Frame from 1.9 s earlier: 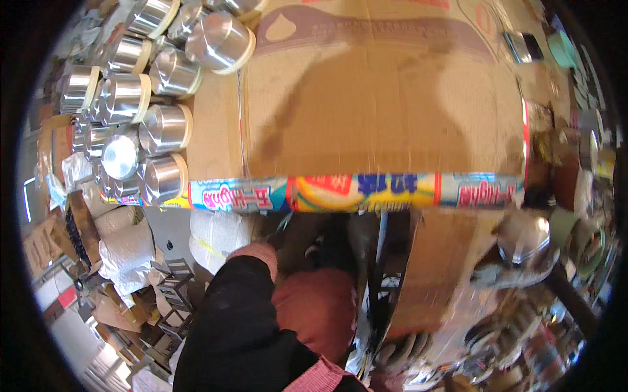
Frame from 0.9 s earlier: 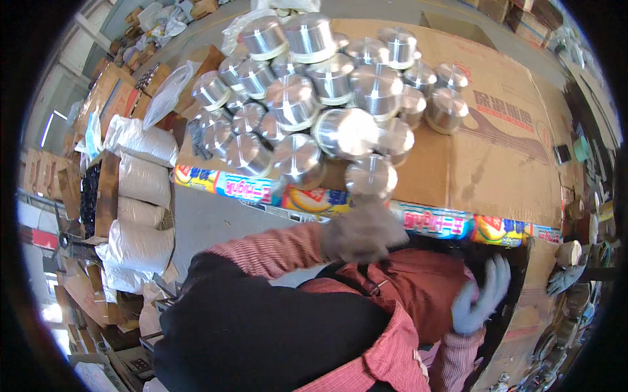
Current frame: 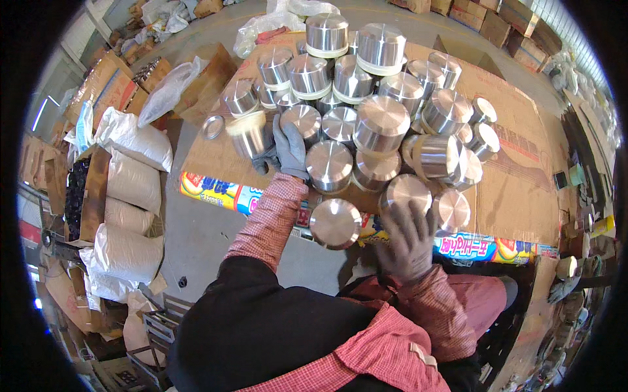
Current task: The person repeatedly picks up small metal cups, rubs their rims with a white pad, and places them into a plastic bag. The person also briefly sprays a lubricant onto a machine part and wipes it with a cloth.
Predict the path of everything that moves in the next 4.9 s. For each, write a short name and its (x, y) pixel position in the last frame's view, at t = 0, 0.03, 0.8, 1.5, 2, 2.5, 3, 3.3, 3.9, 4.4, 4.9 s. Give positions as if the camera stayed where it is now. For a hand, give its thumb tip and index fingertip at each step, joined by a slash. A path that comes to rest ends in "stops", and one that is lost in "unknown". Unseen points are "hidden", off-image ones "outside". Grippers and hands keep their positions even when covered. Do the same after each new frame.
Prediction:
steel cup with cream rim: (240, 98) (240, 98) (240, 98) (240, 98) (254, 105) (326, 126) (543, 351) (546, 343) stops
steel cup with cream rim: (450, 210) (450, 210) (450, 210) (450, 210) (450, 210) (450, 210) (450, 210) (490, 210) (505, 211) (542, 310) (539, 292)
steel cup with cream rim: (335, 223) (335, 223) (400, 202) (432, 197) (454, 203) stops
pile of steel cups: (373, 113) (374, 113) (372, 110) (382, 108) (494, 165) stops
left hand: (289, 124)/(276, 116) (292, 124)/(278, 116) (251, 150)/(235, 135) (331, 139)/(321, 120) (259, 98)/(244, 87) (330, 156)/(297, 102) (509, 244)/(535, 226) (492, 223)/(513, 198) (509, 233)/(528, 204) (531, 301)/(550, 294) (529, 291)/(550, 265)
right hand: (375, 244)/(372, 217) (368, 248)/(366, 222) (393, 218)/(402, 196) (414, 226)/(426, 204) (391, 222)/(391, 203) (427, 270)/(470, 244) (533, 353)/(540, 360) (549, 339)/(544, 359) (537, 356)/(541, 365) (464, 378)/(478, 377) (460, 361)/(470, 357)

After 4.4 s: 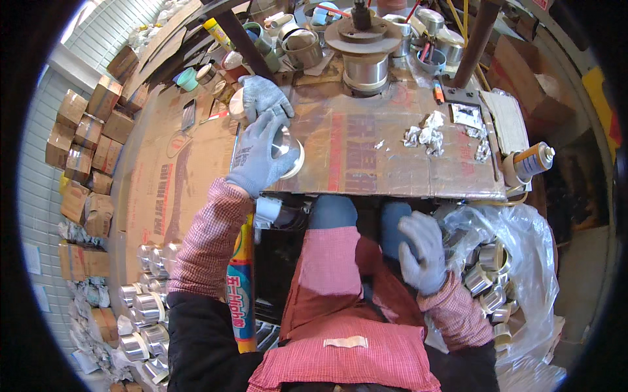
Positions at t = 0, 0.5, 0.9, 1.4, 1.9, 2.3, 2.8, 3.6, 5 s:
steel cup with cream rim: (283, 154) (271, 152) (273, 146) (273, 147) (274, 147) (275, 148) (276, 147) (285, 148) (298, 87)
left hand: (290, 156)/(277, 120) (280, 160)/(241, 140) (277, 150)/(242, 133) (273, 151)/(242, 135) (272, 153)/(240, 135) (272, 154)/(242, 137) (275, 155)/(242, 136) (299, 161)/(245, 137) (316, 98)/(263, 87)
right hand: (405, 246)/(403, 225) (384, 244)/(379, 231) (367, 268)/(363, 258) (354, 266)/(349, 255) (350, 269)/(345, 259) (349, 266)/(344, 256) (347, 272)/(343, 263) (382, 247)/(379, 237) (362, 68)/(390, 46)

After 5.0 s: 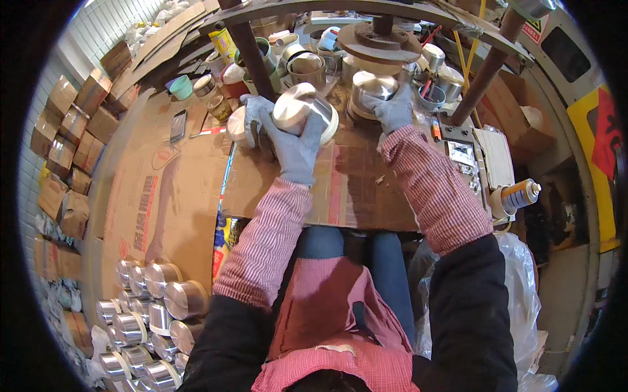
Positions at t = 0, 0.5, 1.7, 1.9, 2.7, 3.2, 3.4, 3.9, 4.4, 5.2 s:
steel cup with cream rim: (373, 94) (416, 188) (367, 181) (367, 180) (369, 180) (373, 180) (375, 181) (374, 182) (376, 184) (370, 181)
steel cup with cream rim: (305, 114) (371, 97) stops
crumpled white cloth: (427, 168) (427, 168) (394, 170) (391, 172) (392, 169) (388, 165) (404, 157) (418, 168) stops
left hand: (321, 127)/(266, 109) (380, 117)/(345, 83) (360, 193)/(348, 158) (358, 186)/(348, 156) (363, 184)/(350, 156) (366, 186)/(350, 155) (363, 184)/(352, 154) (365, 185)/(354, 158) (367, 190)/(356, 159) (358, 186)/(347, 155)
right hand: (366, 99)/(395, 79) (422, 207)/(448, 173) (389, 183)/(391, 173) (389, 182)/(392, 173) (391, 178)/(392, 172) (376, 180)/(380, 170) (403, 168)/(408, 157) (389, 194)/(396, 186) (429, 242)/(426, 241) (455, 274)/(445, 282)

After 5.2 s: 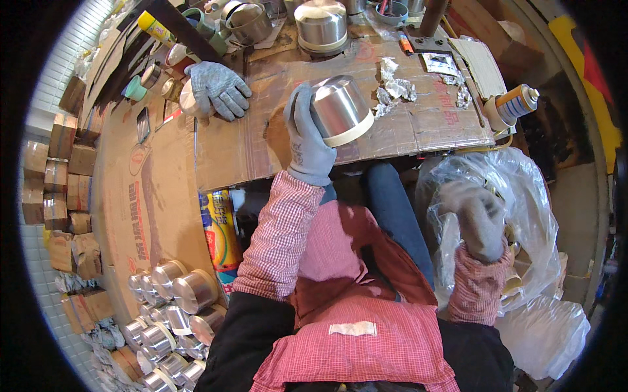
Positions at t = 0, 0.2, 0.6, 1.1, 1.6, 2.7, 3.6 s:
steel cup with cream rim: (341, 111) (337, 111) (324, 108) (325, 108) (333, 114) hidden hidden
steel cup with cream rim: (195, 291) (195, 291) (195, 291) (195, 291) (195, 291) (196, 236) (257, 136)
crumpled white cloth: (392, 86) (392, 86) (361, 93) (354, 114) (424, 76) stops
left hand: (331, 121)/(306, 90) (329, 119)/(301, 91) (323, 116)/(305, 93) (324, 114)/(309, 92) (334, 124)/(318, 102) (216, 243)/(190, 215) (283, 151)/(210, 134)
right hand: (463, 199)/(453, 209) (410, 140)/(409, 128) (366, 112)/(368, 103) (360, 126)/(358, 110) (398, 130)/(416, 91) (405, 170)/(408, 141) (336, 47)/(368, 27)

